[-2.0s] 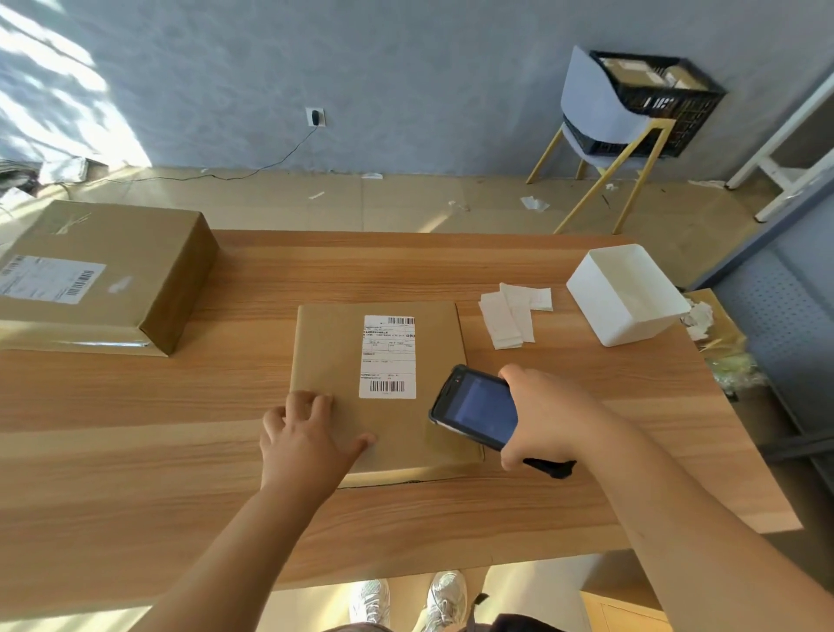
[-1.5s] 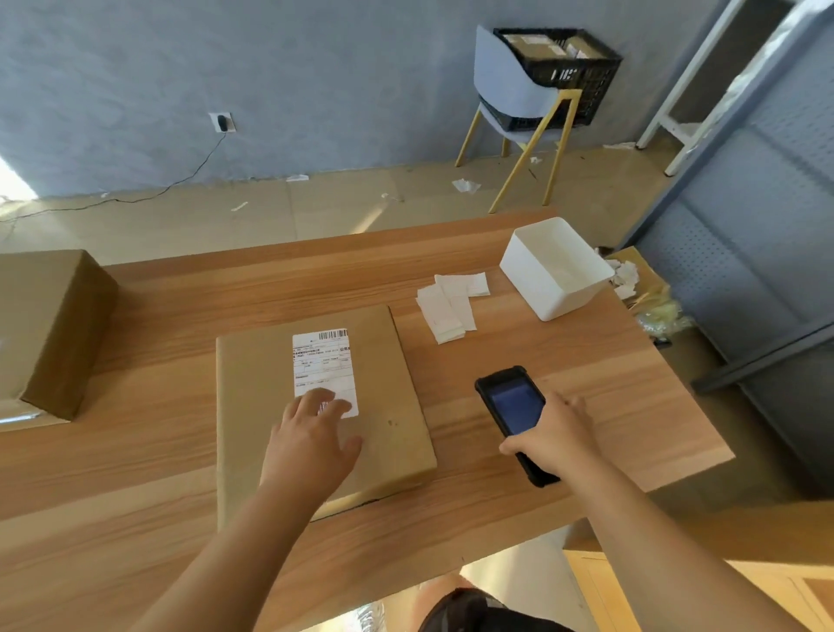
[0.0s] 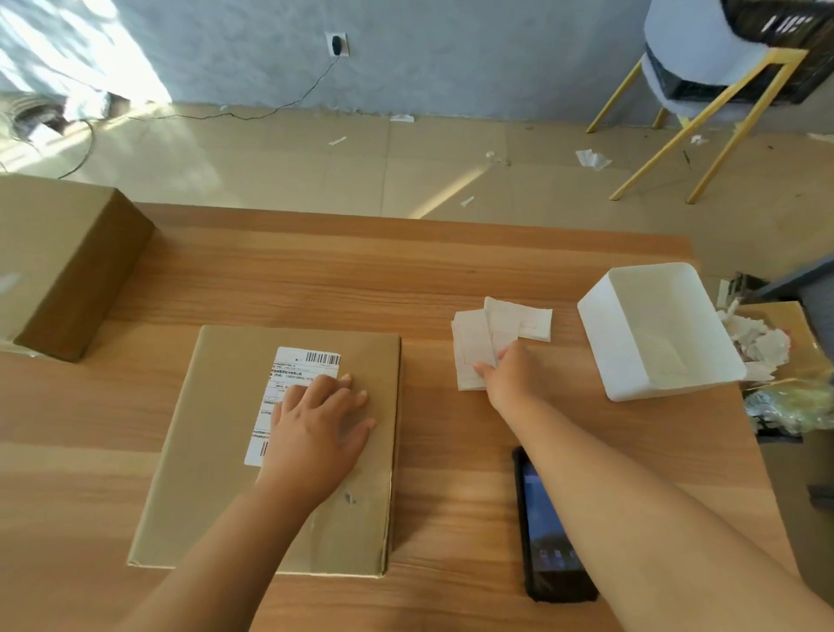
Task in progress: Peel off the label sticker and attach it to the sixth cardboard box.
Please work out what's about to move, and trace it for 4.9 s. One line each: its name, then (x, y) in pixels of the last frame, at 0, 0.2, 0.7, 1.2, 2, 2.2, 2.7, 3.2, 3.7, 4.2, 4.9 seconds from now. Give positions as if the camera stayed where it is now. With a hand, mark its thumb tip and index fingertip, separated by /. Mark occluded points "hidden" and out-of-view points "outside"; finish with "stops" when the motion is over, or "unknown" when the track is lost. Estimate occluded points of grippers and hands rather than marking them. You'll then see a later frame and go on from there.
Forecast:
white label sticker: (473, 348) (476, 351) (448, 368) (338, 489) (250, 559) (258, 570) (291, 549) (269, 528) (210, 557) (211, 553) (202, 578)
left hand: (371, 423)/(362, 405) (374, 422)/(363, 405) (364, 410)/(355, 384) (307, 452)/(317, 448) (255, 473)/(260, 464) (255, 473)/(258, 487) (269, 475)/(284, 490) (282, 471)/(290, 485) (273, 483)/(271, 498) (271, 478)/(280, 491) (261, 496)/(264, 513)
right hand: (476, 360)/(499, 358) (484, 362)/(495, 363) (479, 376)/(469, 379) (391, 444)/(390, 418) (321, 509)/(294, 490) (331, 512)/(295, 498) (367, 491)/(325, 480) (314, 475)/(304, 468) (276, 501)/(275, 482) (285, 490)/(282, 474) (301, 489)/(282, 505)

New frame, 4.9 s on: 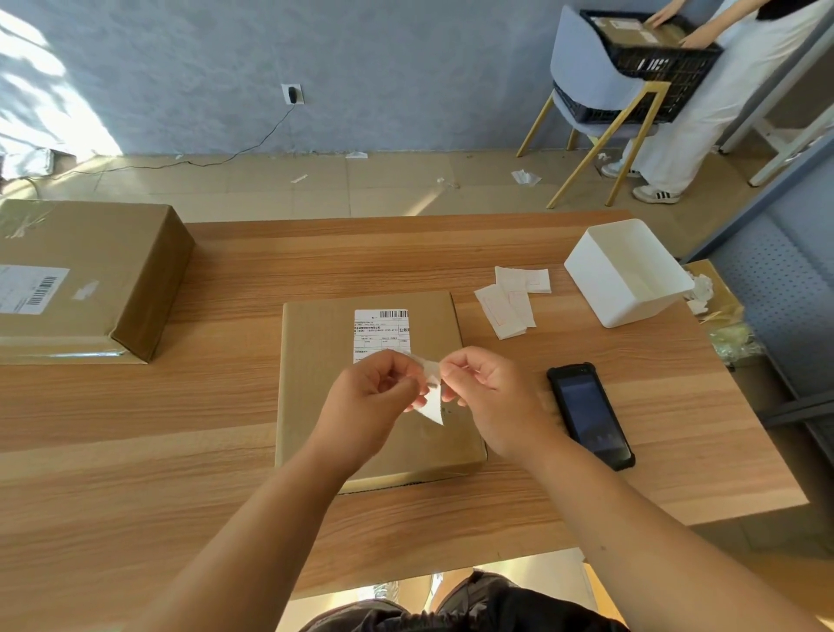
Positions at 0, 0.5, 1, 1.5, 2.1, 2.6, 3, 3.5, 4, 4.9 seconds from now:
white label sticker: (431, 387) (526, 362) (638, 329) (696, 310) (692, 355) (576, 366) (467, 392) (356, 443) (335, 447) (336, 447)
sticker backing paper: hidden (452, 362) (498, 343) (635, 285) (635, 285) (635, 285) hidden hidden hidden hidden
left hand: (412, 379)/(422, 385) (406, 374)/(413, 380) (512, 314)/(509, 306) (660, 238)/(664, 236) (657, 302)/(653, 297) (547, 355)/(548, 345) (436, 393)/(427, 371) (320, 449)/(302, 440) (295, 455)/(280, 445) (303, 461)/(295, 423)
right hand: (443, 366)/(432, 379) (569, 359)/(556, 362) (670, 318)/(661, 318) (726, 316)/(720, 311) (719, 350)/(724, 341) (619, 361)/(624, 348) (502, 385)/(503, 376) (389, 438)/(385, 429) (363, 441)/(365, 434) (342, 466)/(343, 434)

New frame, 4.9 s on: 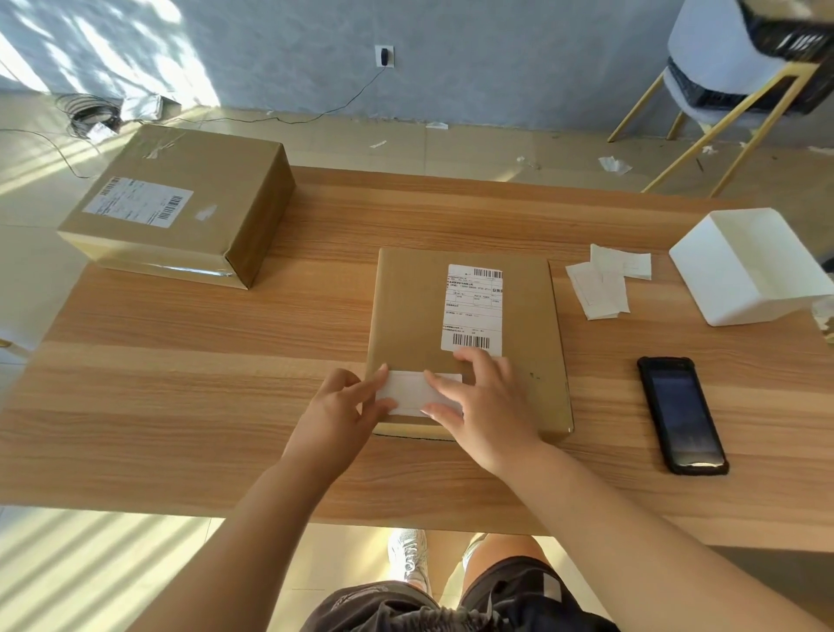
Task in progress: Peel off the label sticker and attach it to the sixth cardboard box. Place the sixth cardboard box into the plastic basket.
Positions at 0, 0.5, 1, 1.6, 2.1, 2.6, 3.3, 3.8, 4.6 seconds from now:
cardboard box with shipping label: (467, 339) (467, 339) (464, 344) (270, 389) outside outside outside outside outside
left hand: (390, 398)/(383, 362) (385, 380)/(385, 360) (401, 366)/(382, 353) (182, 490)/(142, 466) outside outside outside outside outside
right hand: (425, 411)/(427, 381) (504, 387)/(506, 376) (544, 362)/(542, 357) (369, 374)/(374, 360) outside outside outside outside outside

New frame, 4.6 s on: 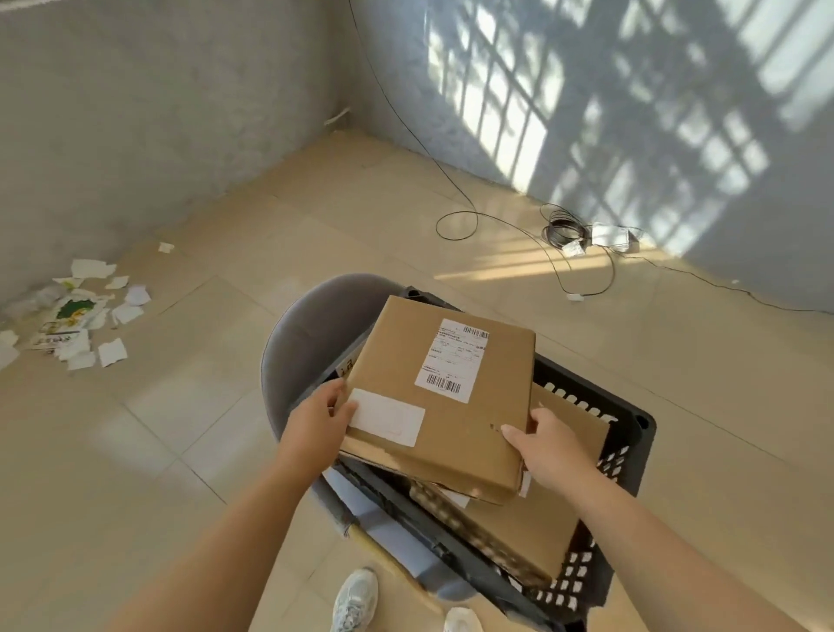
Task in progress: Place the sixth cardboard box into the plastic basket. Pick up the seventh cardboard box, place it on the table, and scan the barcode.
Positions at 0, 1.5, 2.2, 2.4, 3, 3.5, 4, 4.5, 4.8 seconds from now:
cardboard box with shipping label: (440, 391) (472, 453) hidden hidden hidden hidden hidden hidden hidden
left hand: (352, 397)/(345, 372) outside outside outside outside outside outside outside outside
right hand: (503, 422)/(513, 413) outside unknown

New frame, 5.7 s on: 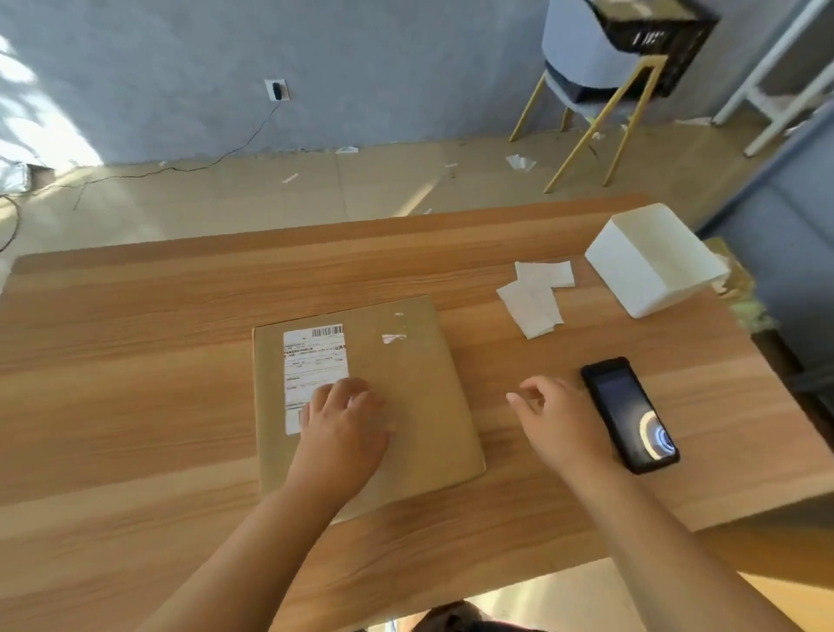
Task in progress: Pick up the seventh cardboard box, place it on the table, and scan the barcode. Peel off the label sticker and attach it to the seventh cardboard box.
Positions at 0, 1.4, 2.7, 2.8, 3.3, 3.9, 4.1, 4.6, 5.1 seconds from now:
black handheld barcode scanner: (629, 414) (512, 372) (423, 440) (445, 436) (605, 444) (629, 401) (626, 411) stops
cardboard box with shipping label and torn sticker marks: (365, 404) (366, 407) (352, 412) (352, 415) (362, 407) stops
left hand: (387, 429)/(378, 410) (334, 443)/(326, 406) (302, 450)/(264, 401) (305, 449)/(277, 406) (415, 422)/(406, 392) (457, 386)/(434, 356) (465, 372)/(434, 362) stops
right hand: (512, 388)/(519, 380) (482, 403)/(526, 348) (452, 477)/(447, 398) (462, 483)/(476, 413) (574, 464)/(617, 436) (586, 411)/(640, 381) (577, 354)/(600, 339) (528, 320)/(542, 314) (549, 314)/(552, 310)

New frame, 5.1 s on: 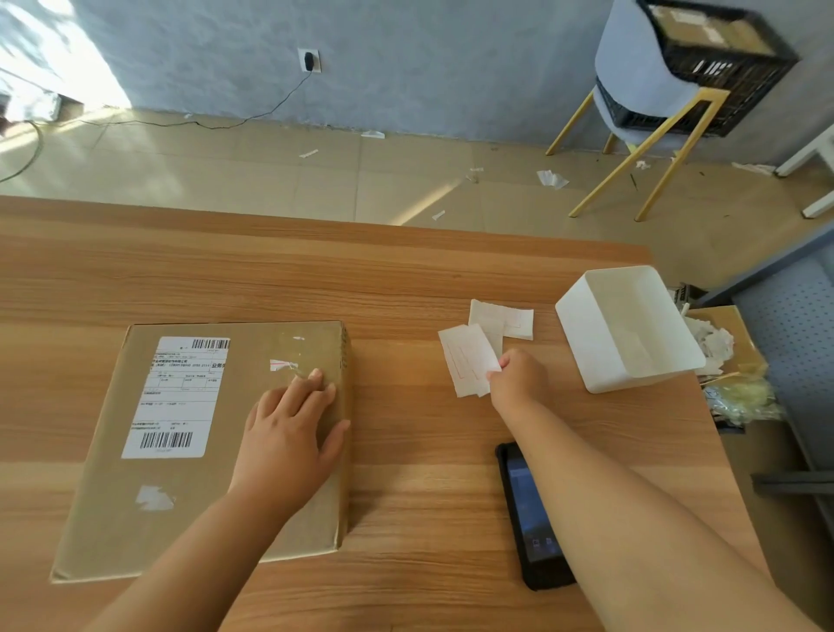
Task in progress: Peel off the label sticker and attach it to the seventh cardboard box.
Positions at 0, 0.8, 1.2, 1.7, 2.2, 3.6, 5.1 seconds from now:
white label sticker: (469, 360) (299, 451) (237, 411) (217, 416) (216, 415) (231, 452) (744, 443)
sticker backing paper: hidden hidden hidden hidden hidden (180, 466) (667, 334)
left hand: (344, 426)/(329, 403) (256, 423)/(268, 413) (189, 438)/(187, 440) (170, 462)/(168, 478) (167, 468)/(173, 482) (144, 469)/(145, 480) (647, 325)/(651, 327)
right hand: (493, 369)/(498, 365) (312, 442)/(315, 429) (243, 442)/(271, 426) (227, 447)/(225, 419) (232, 443)/(227, 414) (278, 442)/(258, 452) (760, 430)/(754, 440)

